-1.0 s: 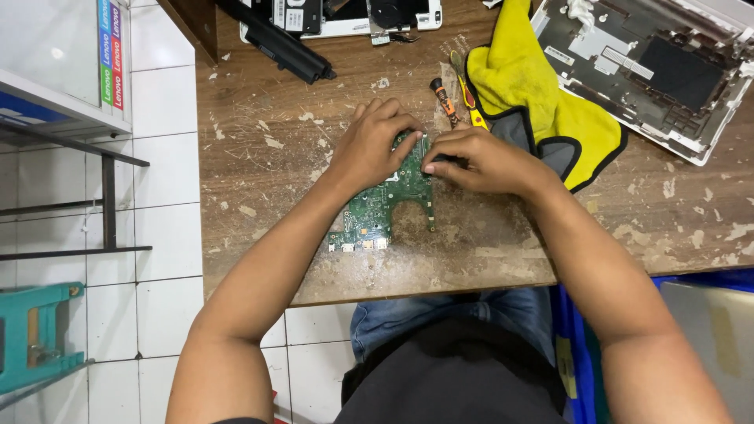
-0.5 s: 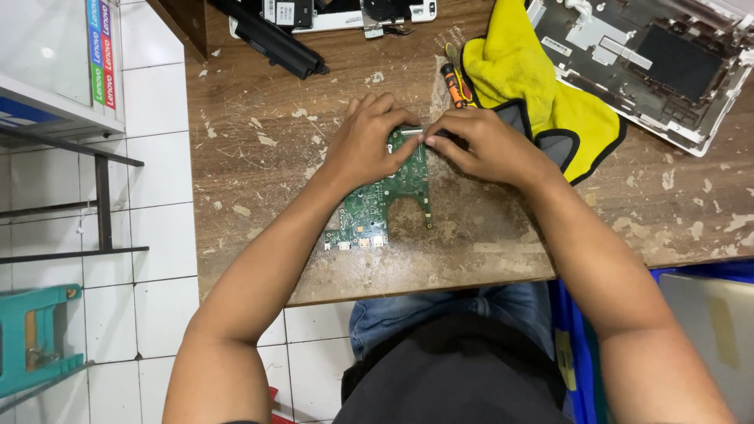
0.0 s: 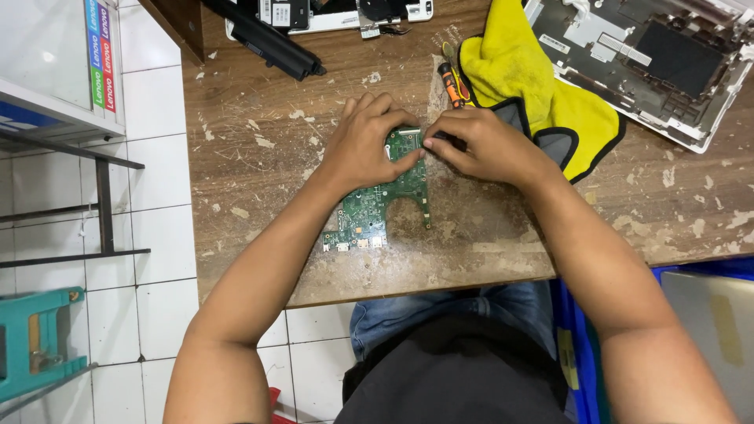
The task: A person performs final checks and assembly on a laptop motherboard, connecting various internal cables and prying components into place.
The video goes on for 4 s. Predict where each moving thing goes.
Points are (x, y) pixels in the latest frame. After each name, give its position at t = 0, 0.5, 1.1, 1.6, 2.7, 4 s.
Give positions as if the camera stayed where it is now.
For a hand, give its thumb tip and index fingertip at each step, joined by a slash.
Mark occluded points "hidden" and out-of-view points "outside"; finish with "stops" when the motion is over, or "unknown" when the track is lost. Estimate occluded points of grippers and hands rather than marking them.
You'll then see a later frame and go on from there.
left hand: (419, 155)/(415, 127) (411, 147)/(414, 129) (408, 143)/(413, 131) (408, 142)/(414, 134) (408, 133)/(410, 131) (397, 117)/(399, 110)
right hand: (425, 143)/(427, 144) (423, 152)/(418, 152) (422, 153)/(417, 154) (421, 161)/(416, 161) (427, 146)/(421, 147) (423, 139)/(417, 131)

